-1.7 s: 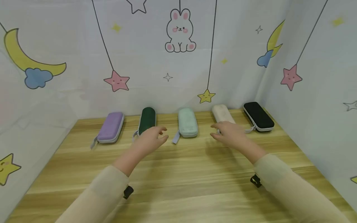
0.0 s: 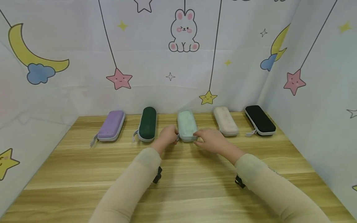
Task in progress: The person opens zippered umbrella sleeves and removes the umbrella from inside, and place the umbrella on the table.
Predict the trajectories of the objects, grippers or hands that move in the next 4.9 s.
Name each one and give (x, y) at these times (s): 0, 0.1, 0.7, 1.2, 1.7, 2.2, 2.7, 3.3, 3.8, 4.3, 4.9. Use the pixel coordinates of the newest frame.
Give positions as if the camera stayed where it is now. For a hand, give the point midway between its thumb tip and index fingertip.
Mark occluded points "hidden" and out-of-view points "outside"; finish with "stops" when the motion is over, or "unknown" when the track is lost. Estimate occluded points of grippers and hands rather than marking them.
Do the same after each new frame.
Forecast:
mint green zippered umbrella case: (187, 126) (187, 127) (185, 137) (183, 146) (184, 157) (184, 160) (184, 159) (185, 157) (185, 159) (186, 158) (188, 151)
left hand: (172, 138) (171, 139) (166, 142) (163, 148) (161, 155) (163, 156) (161, 148) (163, 150) (162, 151) (158, 151) (160, 156)
right hand: (191, 139) (191, 139) (191, 140) (192, 140) (193, 143) (193, 149) (194, 151) (197, 152) stops

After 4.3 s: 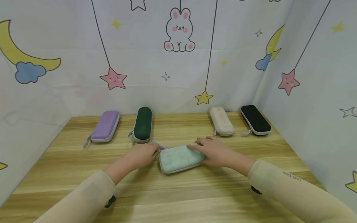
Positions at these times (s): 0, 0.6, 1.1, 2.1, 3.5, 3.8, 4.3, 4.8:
mint green zippered umbrella case: (182, 159) (184, 152) (183, 153) (181, 152) (177, 140) (178, 141) (176, 140) (176, 139)
left hand: (153, 152) (155, 157) (154, 154) (157, 154) (165, 160) (165, 160) (168, 161) (173, 160)
right hand: (191, 154) (193, 153) (191, 158) (185, 160) (174, 150) (179, 148) (176, 147) (176, 147)

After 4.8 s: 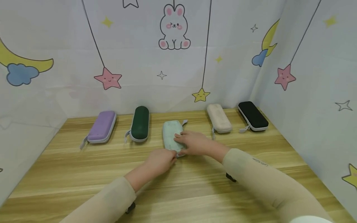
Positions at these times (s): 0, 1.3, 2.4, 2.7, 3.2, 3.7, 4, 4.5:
left hand: (171, 159) (161, 140) (160, 136) (160, 135) (160, 138) stops
right hand: (174, 146) (173, 158) (178, 158) (183, 158) (188, 153) (187, 146) (186, 142) (184, 136)

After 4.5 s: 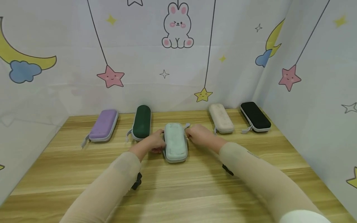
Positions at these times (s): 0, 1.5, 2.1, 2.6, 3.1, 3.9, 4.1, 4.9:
mint green zippered umbrella case: (176, 142) (176, 142) (176, 140) (176, 142) (183, 141) (185, 139) stops
left hand: (162, 138) (161, 141) (164, 138) (161, 141) (163, 144) (167, 144) (167, 143) (167, 140)
right hand: (186, 136) (177, 143) (172, 153) (175, 148) (173, 141) (172, 138) (172, 138) (172, 133)

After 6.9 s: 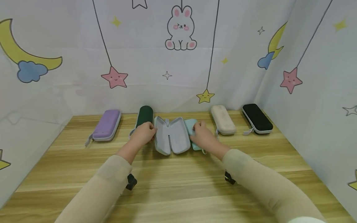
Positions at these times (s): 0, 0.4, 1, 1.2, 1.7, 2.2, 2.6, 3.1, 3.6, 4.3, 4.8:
mint green zippered umbrella case: (171, 136) (172, 135) (173, 135) (173, 132) (172, 124) stops
light blue folded umbrella: (194, 133) (195, 134) (195, 132) (194, 130) (192, 124) stops
left hand: (154, 130) (153, 132) (158, 134) (158, 132) (155, 123) (155, 121) (155, 122) (153, 122) (167, 126) (183, 136) (184, 136)
right hand: (189, 133) (191, 137) (190, 140) (188, 137) (185, 131) (183, 128) (183, 129) (196, 130) (215, 131) (219, 121) (218, 123)

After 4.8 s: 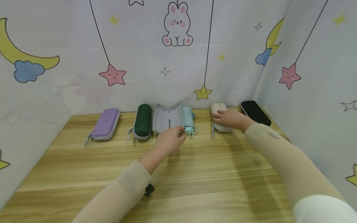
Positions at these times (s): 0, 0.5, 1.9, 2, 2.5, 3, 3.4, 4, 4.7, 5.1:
cream zippered umbrella case: (221, 118) (221, 122) (214, 139) (214, 140) (212, 142) (209, 148) (208, 150) (211, 154) (216, 156) (218, 157)
left hand: (182, 133) (188, 137) (194, 149) (194, 151) (193, 151) (185, 153) (182, 156) (182, 159) (186, 160) (187, 159)
right hand: (216, 121) (214, 125) (208, 143) (207, 144) (207, 147) (202, 151) (201, 152) (200, 153) (197, 150) (203, 151)

